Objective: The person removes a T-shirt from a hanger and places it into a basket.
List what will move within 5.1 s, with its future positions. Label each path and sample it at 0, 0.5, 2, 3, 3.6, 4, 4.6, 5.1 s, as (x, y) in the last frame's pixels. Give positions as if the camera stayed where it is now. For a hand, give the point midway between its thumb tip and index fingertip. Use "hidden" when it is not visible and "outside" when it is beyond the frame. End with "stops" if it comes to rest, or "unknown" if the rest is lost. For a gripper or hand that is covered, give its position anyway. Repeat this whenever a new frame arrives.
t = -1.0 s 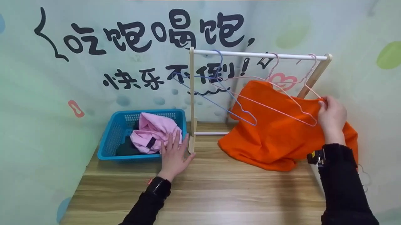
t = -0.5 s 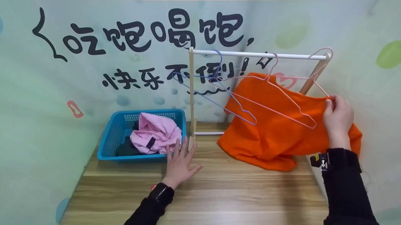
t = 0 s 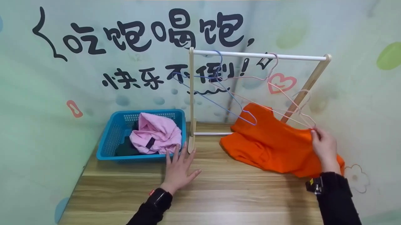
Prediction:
orange T-shirt: (279, 144) (269, 150) (249, 149) (241, 157) (239, 157) (237, 161) stops
light pink wire hanger: (288, 120) (272, 137) (243, 155) (237, 153) (230, 149) (230, 155) (233, 159) (245, 157)
left hand: (197, 155) (206, 155) (229, 151) (217, 148) (207, 146) (212, 149) (207, 153) (200, 154)
right hand: (312, 124) (293, 141) (255, 152) (264, 145) (267, 146) (257, 147) (260, 154) (289, 155)

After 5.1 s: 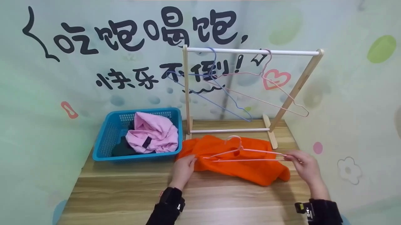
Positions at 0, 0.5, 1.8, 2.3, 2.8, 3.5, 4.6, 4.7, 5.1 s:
light pink wire hanger: (241, 154) (263, 146) (266, 92) (254, 87) (250, 91) stops
left hand: (196, 153) (194, 154) (207, 151) (213, 154) (220, 153) (217, 160) (211, 160) (210, 156) (202, 135)
right hand: (284, 151) (309, 153) (301, 110) (288, 101) (293, 117) (282, 157) (278, 165) (277, 165) (270, 162)

